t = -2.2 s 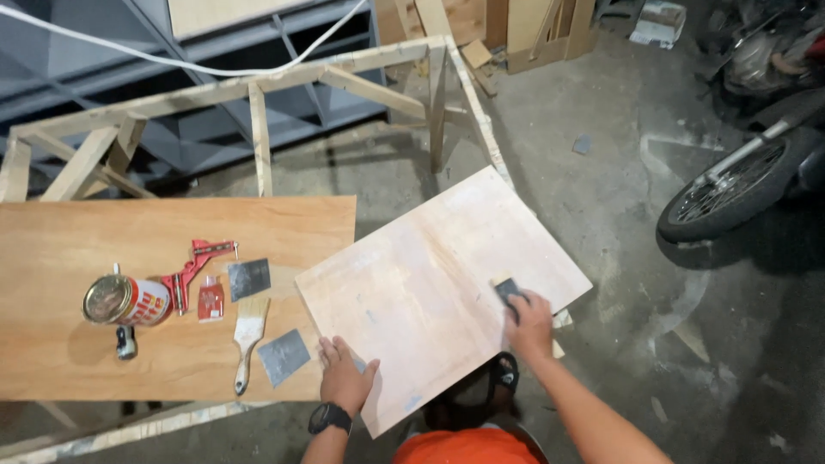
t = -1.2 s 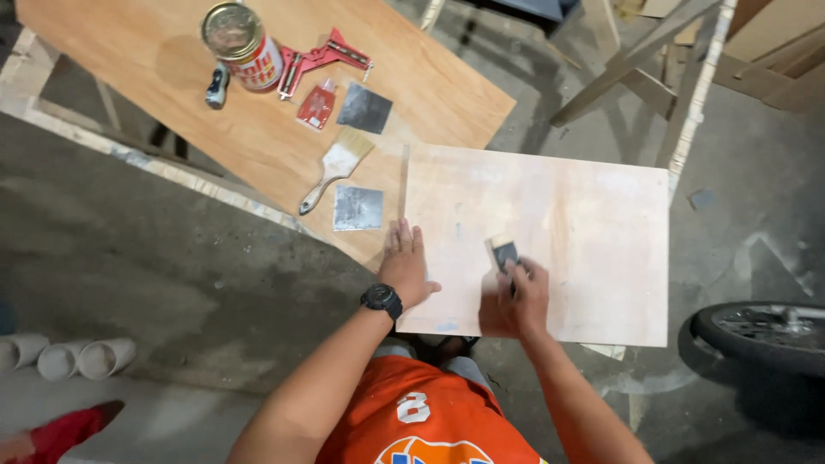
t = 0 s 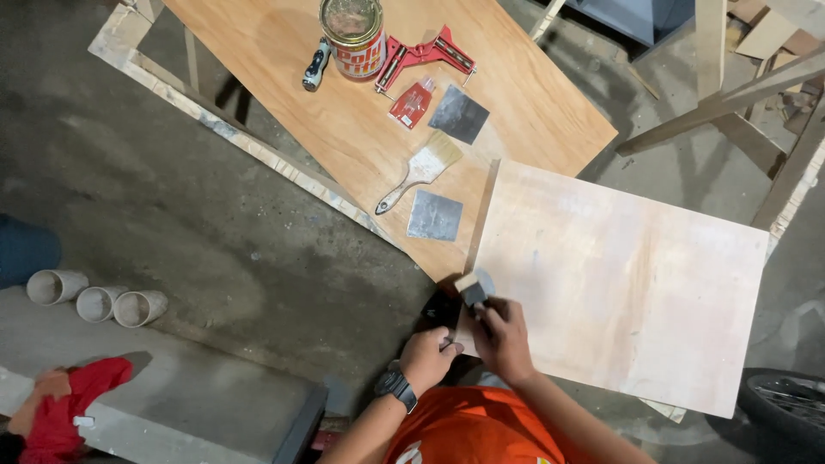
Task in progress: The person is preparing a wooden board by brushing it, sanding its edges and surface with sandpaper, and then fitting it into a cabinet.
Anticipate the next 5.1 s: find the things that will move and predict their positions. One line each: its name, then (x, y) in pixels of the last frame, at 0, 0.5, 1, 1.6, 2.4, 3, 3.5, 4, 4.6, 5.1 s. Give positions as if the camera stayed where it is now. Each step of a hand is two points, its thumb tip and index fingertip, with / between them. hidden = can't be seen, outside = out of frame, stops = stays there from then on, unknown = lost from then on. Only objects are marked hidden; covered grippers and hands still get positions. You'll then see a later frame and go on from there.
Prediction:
sandpaper-wrapped wooden sanding block: (474, 295) (493, 193) (506, 182) (468, 345) (478, 345) (531, 189) (521, 242) (514, 277) (548, 222) (531, 272)
left hand: (460, 346)/(451, 348) (456, 346)/(454, 349) (449, 351)/(455, 339) (413, 313)/(451, 344) (416, 315)/(453, 339) (448, 328)/(452, 339) (449, 331)/(451, 339) (470, 300)/(461, 290) (490, 305)/(489, 240) (488, 309)/(487, 239)
right hand: (477, 315)/(479, 298) (490, 212)/(494, 218) (507, 202)/(510, 205) (469, 363)/(472, 352) (482, 355)/(482, 356) (527, 211)/(528, 210) (522, 256)/(521, 257) (511, 296)/(514, 293) (538, 239)/(545, 233) (521, 288)/(530, 281)

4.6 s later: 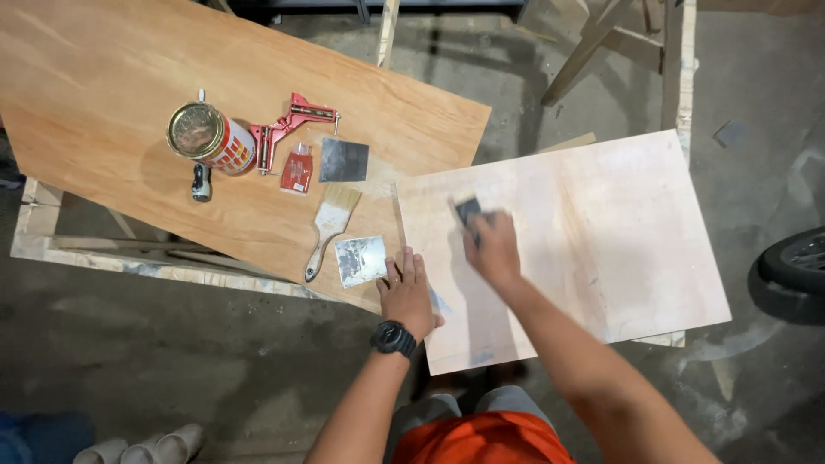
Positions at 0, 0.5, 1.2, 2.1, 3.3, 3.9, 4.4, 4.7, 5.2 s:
sandpaper-wrapped wooden sanding block: (469, 214) (471, 268) (525, 395) (465, 285) (444, 344) (444, 365) (445, 367) (447, 322) (459, 334)
left hand: (441, 318)/(416, 258) (443, 322)/(416, 257) (445, 323)/(419, 255) (428, 249)/(414, 197) stops
right hand: (468, 233)/(472, 225) (470, 287)/(473, 278) (514, 413)/(521, 408) (459, 303)/(464, 298) (435, 359)/(441, 351) (435, 380)/(442, 372) (435, 382)/(442, 374) (436, 342)/(442, 335) (447, 354)/(455, 348)

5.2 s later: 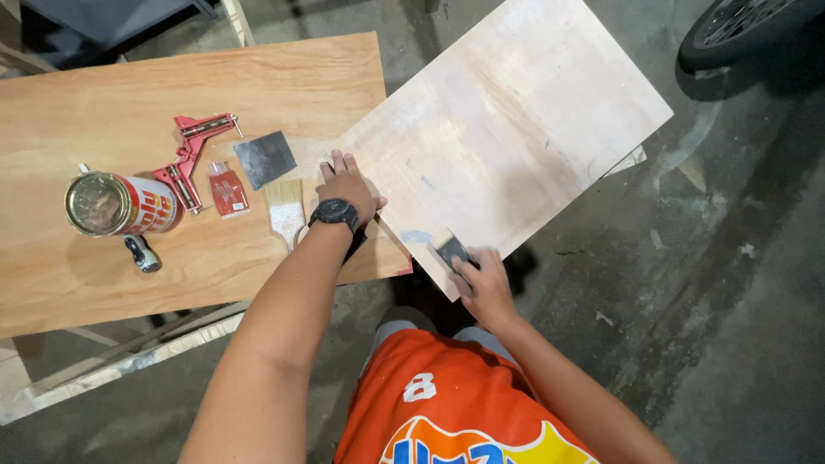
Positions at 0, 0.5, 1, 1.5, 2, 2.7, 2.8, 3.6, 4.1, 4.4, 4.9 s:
sandpaper-wrapped wooden sanding block: (452, 253) (468, 244) (474, 251) (479, 253) (486, 253) (448, 278) (434, 265) (496, 246) (494, 220) (507, 235) (506, 241)
left hand: (384, 200)/(347, 159) (385, 200)/(346, 158) (386, 201)/(347, 159) (385, 201)/(346, 158) (384, 202)/(345, 159) (385, 201)/(345, 160) (385, 202)/(345, 160) (413, 217)/(352, 163) (407, 217)/(352, 161) (426, 218)/(373, 165) (443, 221)/(376, 164)
right hand: (452, 275)/(455, 266) (464, 263)/(467, 255) (470, 269)/(473, 262) (476, 270)/(479, 263) (481, 269)/(485, 261) (447, 294)/(448, 288) (433, 282)/(434, 275) (490, 263)/(492, 253) (494, 239)/(499, 233) (501, 248)/(507, 244) (503, 255)/(508, 251)

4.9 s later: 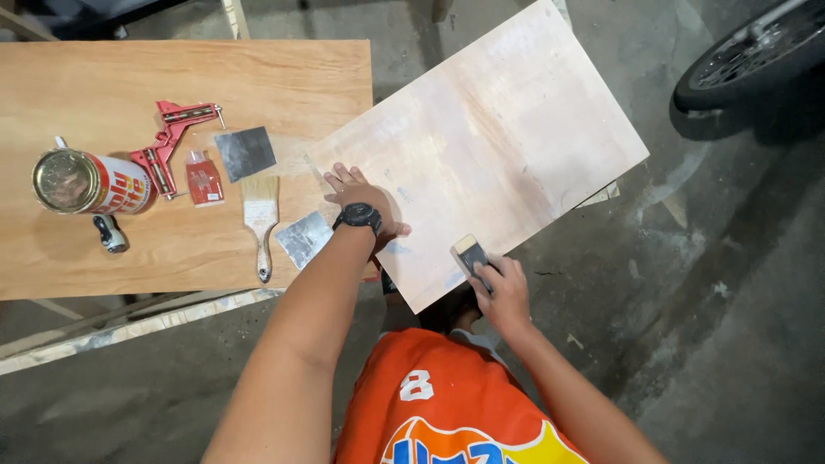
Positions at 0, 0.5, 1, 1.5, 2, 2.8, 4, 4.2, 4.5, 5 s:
sandpaper-wrapped wooden sanding block: (474, 260) (484, 238) (463, 186) (462, 191) (464, 242) (480, 185) (483, 180) (490, 198) (497, 218) (476, 161)
right hand: (471, 274)/(475, 270) (479, 257)/(484, 248) (461, 209)/(464, 199) (463, 210)/(463, 202) (461, 257)/(463, 249) (476, 205)/(480, 195) (477, 199)/(480, 189) (484, 214)/(486, 202) (493, 232)/(496, 224) (477, 185)/(476, 174)

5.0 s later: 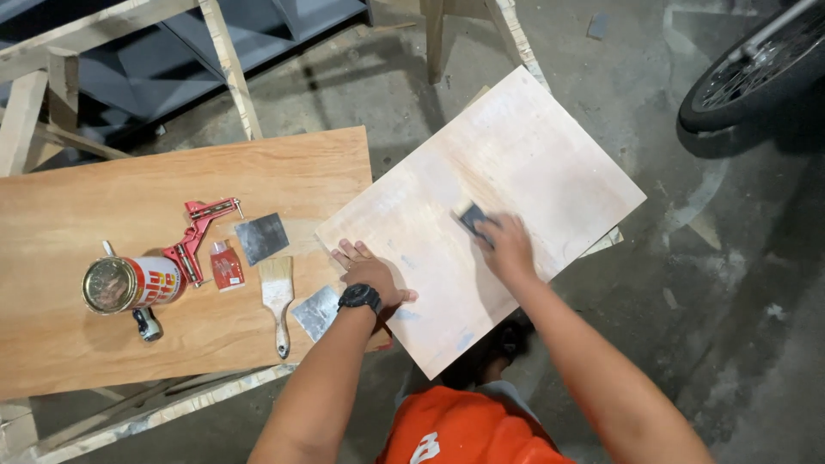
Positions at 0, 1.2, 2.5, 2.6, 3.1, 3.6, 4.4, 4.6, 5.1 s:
sandpaper-wrapped wooden sanding block: (473, 219) (486, 263) (769, 447) (753, 461) (660, 381) (637, 336) (568, 284) (537, 271) (493, 286)
left hand: (421, 299)/(357, 244) (418, 296)/(356, 241) (552, 369)/(566, 328) (551, 375)/(566, 338) (504, 306)/(516, 280) (484, 331)/(485, 290) (479, 342)/(483, 298) (477, 344)/(482, 301) (422, 312)/(403, 266)
right hand: (477, 241)/(475, 231) (495, 277)/(491, 269) (782, 443)/(784, 448) (762, 458)/(764, 462) (653, 379)/(660, 378) (625, 342)/(634, 337) (563, 298)/(568, 286) (535, 290)/(538, 279) (490, 302)/(495, 292)

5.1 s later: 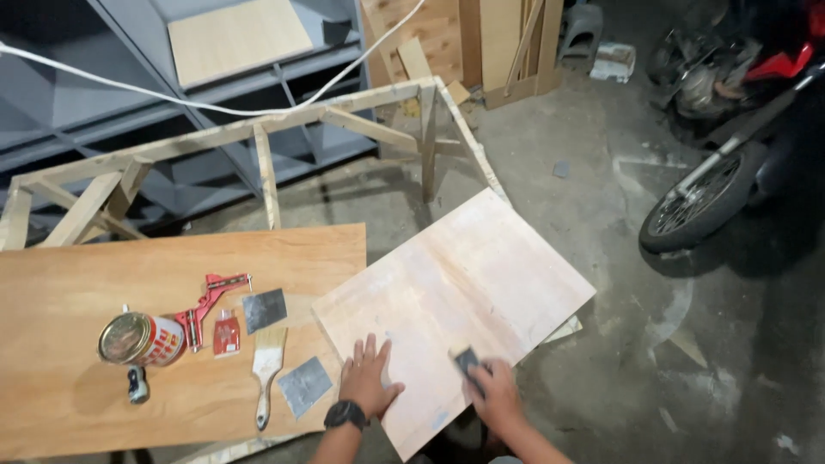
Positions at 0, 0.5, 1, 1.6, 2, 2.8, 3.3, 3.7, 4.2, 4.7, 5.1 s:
sandpaper-wrapped wooden sanding block: (468, 365) (465, 394) (448, 423) (523, 383) (436, 443) (506, 378) (497, 384) (446, 433) (494, 370) (429, 415) (571, 371)
left hand: (401, 385)/(387, 341) (396, 368)/(372, 319) (395, 368)/(371, 319) (425, 383)/(380, 338) (423, 384)/(377, 343) (424, 384)/(376, 343) (426, 380)/(377, 340) (430, 379)/(382, 336) stops
right hand: (465, 381)/(470, 371) (462, 412)/(468, 401) (448, 441)/(451, 428) (521, 376)/(531, 380) (434, 436)/(450, 439) (504, 376)/(512, 380) (497, 380)/(504, 385) (446, 426)/(456, 429) (478, 370)/(488, 372) (414, 421)/(423, 419) (557, 364)/(569, 369)

